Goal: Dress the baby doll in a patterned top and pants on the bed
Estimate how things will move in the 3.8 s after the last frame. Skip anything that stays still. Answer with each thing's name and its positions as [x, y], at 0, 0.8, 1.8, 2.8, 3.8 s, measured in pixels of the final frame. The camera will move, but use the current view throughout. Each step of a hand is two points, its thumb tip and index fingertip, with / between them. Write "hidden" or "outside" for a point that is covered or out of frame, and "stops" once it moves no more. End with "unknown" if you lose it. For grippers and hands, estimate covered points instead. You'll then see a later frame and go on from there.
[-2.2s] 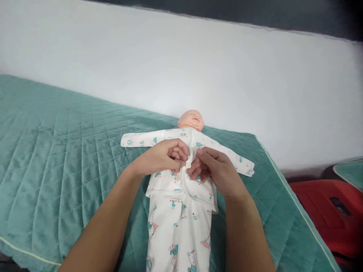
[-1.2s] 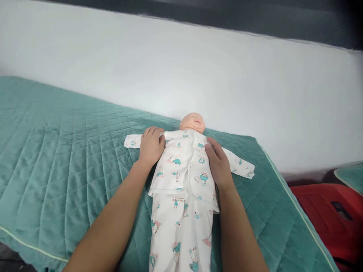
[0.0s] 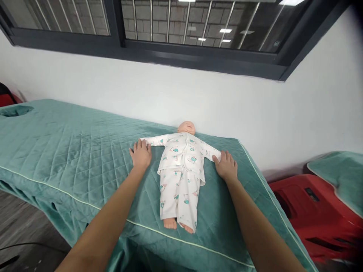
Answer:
left hand: [149, 145]/[146, 140] [179, 165]/[181, 165] [166, 230]/[172, 211] [162, 223]/[166, 221] [175, 224]/[183, 222]
right hand: [215, 155]/[222, 151] [191, 167]/[188, 164] [184, 235]/[171, 211] [177, 223]/[170, 221] [190, 230]/[192, 233]

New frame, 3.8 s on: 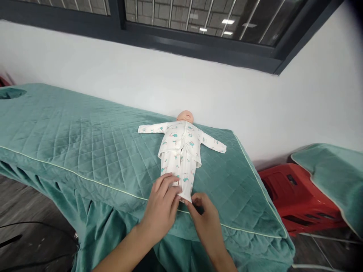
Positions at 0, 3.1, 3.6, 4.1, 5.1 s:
crumpled cream printed garment: hidden outside outside [46, 199] [233, 173]

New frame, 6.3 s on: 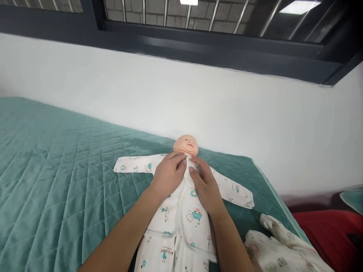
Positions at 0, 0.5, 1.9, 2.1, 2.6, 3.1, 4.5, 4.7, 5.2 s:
left hand: [185, 161]/[191, 157] [183, 160]/[191, 156] [186, 162]/[194, 163] [186, 161]/[192, 160] [186, 170]/[189, 178] [184, 177]/[189, 177] [178, 206]/[182, 201] stops
right hand: [192, 167]/[190, 159] [191, 168]/[188, 159] [192, 168]/[191, 155] [192, 167]/[191, 156] [194, 178]/[194, 164] [188, 195]/[186, 179] [184, 200]/[189, 177] stops

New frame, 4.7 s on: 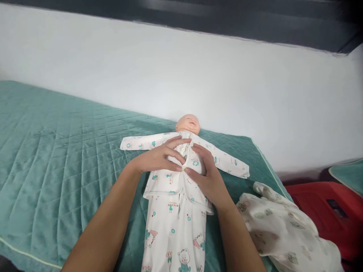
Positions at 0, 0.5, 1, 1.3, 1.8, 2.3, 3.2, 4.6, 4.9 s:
right hand: [188, 168]/[193, 149] [187, 167]/[192, 149] [187, 168]/[192, 149] [187, 168]/[192, 149] [187, 169]/[192, 149] [187, 169]/[192, 149] [190, 166]/[191, 167] stops

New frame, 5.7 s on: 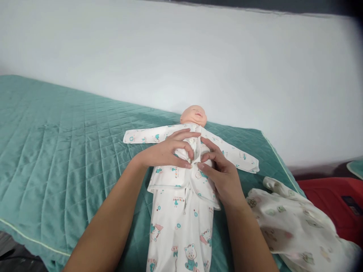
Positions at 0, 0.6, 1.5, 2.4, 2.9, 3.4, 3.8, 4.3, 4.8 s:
left hand: [192, 169]/[191, 163] [192, 162]/[189, 161] [184, 133]/[181, 135] [166, 122]/[164, 127] [153, 120]/[152, 125] [146, 120]/[144, 124] [144, 133]/[139, 128] [128, 157]/[131, 144] [149, 156]/[148, 149]
right hand: [199, 162]/[202, 164] [210, 156]/[214, 161] [219, 150]/[218, 153] [227, 153]/[225, 150] [243, 155]/[238, 155] [254, 157]/[251, 157] [251, 159]/[255, 160] [239, 165]/[249, 157] [217, 164]/[226, 155]

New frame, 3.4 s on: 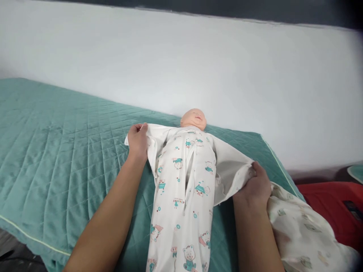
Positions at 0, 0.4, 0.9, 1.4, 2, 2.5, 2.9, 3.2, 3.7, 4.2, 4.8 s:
white patterned baby top: [191, 158] [190, 159] [187, 161] [186, 161] [186, 161] [187, 160] [186, 159] [186, 157] [184, 157] [153, 158] [154, 159]
left hand: [148, 123]/[146, 126] [145, 136]/[140, 130] [129, 159]/[132, 146] [150, 158]/[149, 152] [150, 159]/[150, 163] [153, 155]/[150, 147] [164, 141]/[169, 131] [161, 134]/[167, 128] [153, 134]/[158, 129] [155, 131]/[156, 135] [153, 132]/[153, 134]
right hand: [252, 160]/[249, 160] [249, 162]/[254, 163] [237, 168]/[247, 160] [216, 167]/[225, 158] [215, 169]/[215, 168] [227, 172]/[227, 167] [217, 146]/[214, 136] [214, 138]/[206, 135] [224, 139]/[214, 135] [161, 138]/[158, 135] [160, 141]/[157, 133]

